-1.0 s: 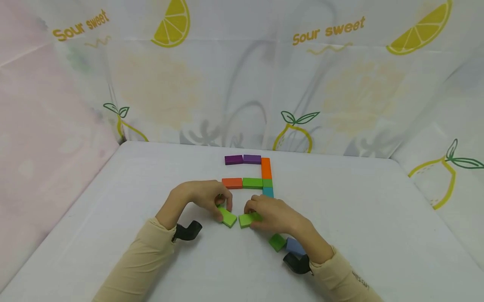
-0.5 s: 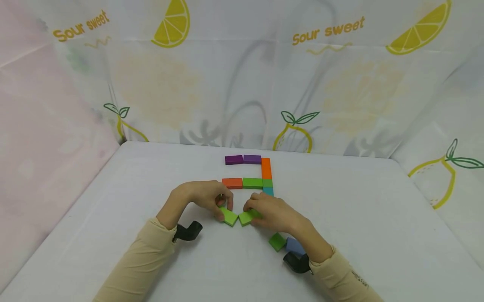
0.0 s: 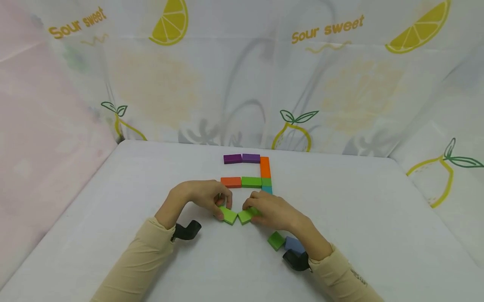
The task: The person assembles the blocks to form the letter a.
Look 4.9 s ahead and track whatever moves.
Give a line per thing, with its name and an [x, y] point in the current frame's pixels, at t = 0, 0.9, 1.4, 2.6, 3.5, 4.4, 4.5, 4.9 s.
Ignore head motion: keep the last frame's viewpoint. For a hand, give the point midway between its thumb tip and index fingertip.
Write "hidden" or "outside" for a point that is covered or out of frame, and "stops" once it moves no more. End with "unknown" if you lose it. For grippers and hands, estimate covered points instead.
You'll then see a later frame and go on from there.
left hand: [220, 216] [221, 215] [219, 216] [214, 202] [220, 215] [237, 211] [238, 213] [242, 218]
right hand: [243, 218] [244, 218] [242, 219] [242, 220] [242, 222] [260, 225] [261, 230] [269, 240]

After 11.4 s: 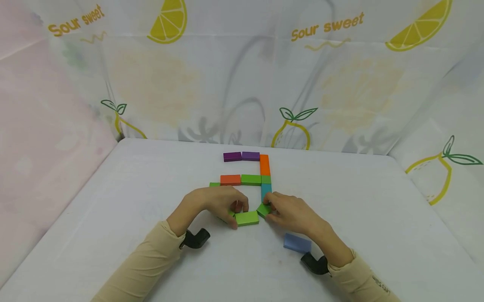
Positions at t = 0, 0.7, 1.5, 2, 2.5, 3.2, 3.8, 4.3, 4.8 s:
left hand: [236, 222] [243, 220] [238, 221] [238, 220] [244, 216] [221, 214] [222, 214] [225, 214] [222, 193]
right hand: [263, 213] [262, 213] [260, 214] [260, 214] [262, 212] [279, 227] [285, 243] stops

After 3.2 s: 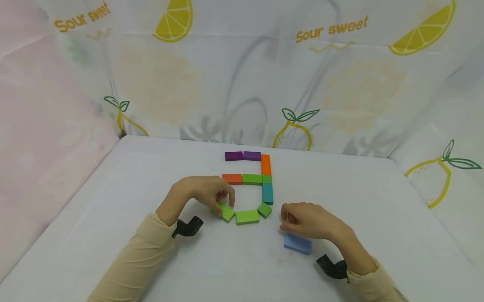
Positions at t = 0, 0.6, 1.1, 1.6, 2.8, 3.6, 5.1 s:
light blue rectangular block: [298, 244] [297, 244] [297, 244] [296, 244] [291, 227] [286, 223] [278, 221]
left hand: [222, 213] [223, 213] [226, 212] [224, 192] [213, 190] stops
right hand: [279, 227] [285, 243] [288, 244] [288, 244] [283, 228] [279, 223] [271, 221]

